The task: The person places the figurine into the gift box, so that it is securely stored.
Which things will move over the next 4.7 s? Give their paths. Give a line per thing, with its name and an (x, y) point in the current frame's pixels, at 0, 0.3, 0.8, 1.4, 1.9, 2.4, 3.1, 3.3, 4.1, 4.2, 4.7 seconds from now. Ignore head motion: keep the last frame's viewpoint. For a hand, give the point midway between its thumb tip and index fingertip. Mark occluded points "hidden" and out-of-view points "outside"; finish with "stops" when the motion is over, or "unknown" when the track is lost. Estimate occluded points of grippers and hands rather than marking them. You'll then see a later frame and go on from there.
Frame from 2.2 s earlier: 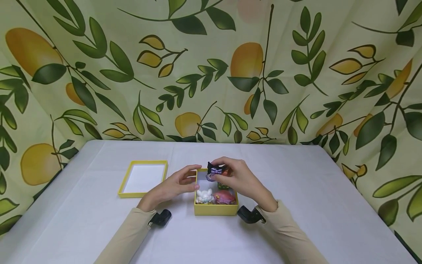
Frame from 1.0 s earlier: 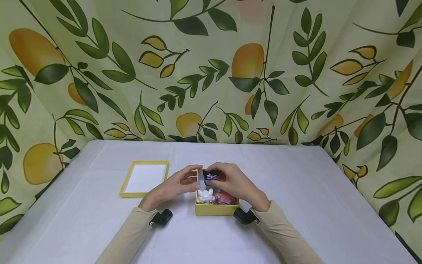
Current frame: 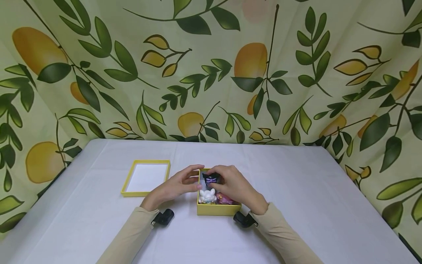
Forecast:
right hand: (209, 181) (209, 181) (211, 182) (212, 182) (211, 183) (212, 183) (212, 182) (213, 181) (223, 179) stops

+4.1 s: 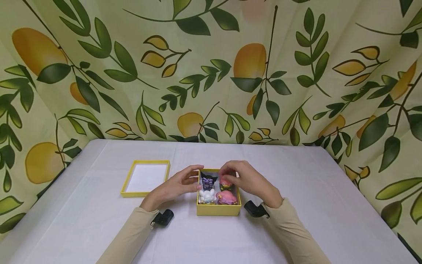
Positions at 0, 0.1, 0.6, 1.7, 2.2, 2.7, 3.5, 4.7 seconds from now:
right hand: (223, 179) (223, 178) (223, 178) (221, 171) (215, 168) (201, 170) (179, 173) (161, 181)

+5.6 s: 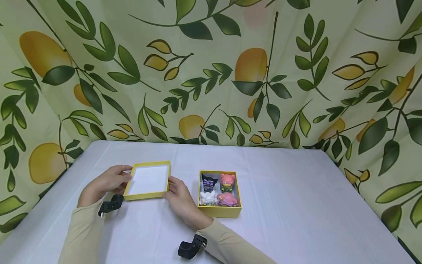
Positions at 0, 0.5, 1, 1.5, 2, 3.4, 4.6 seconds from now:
yellow gift box lid: (148, 180) (152, 179) (152, 173) (154, 166) (159, 159) (191, 155) (212, 151)
left hand: (131, 174) (134, 171) (135, 163) (136, 156) (139, 150) (170, 147) (191, 145)
right hand: (166, 186) (169, 184) (170, 179) (173, 173) (180, 163) (214, 155) (235, 152)

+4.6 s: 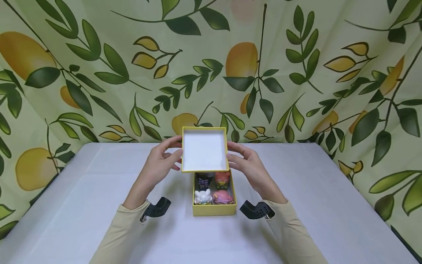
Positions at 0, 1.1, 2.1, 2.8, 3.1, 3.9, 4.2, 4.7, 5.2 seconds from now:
yellow gift box lid: (205, 150) (210, 150) (213, 155) (215, 162) (214, 165) (213, 176) (213, 179) (215, 184) (215, 185)
left hand: (183, 144) (188, 148) (192, 157) (194, 160) (194, 160) (197, 171) (199, 174) (200, 180) (200, 182)
right hand: (228, 149) (235, 142) (234, 147) (235, 155) (234, 156) (232, 166) (232, 168) (233, 173) (232, 175)

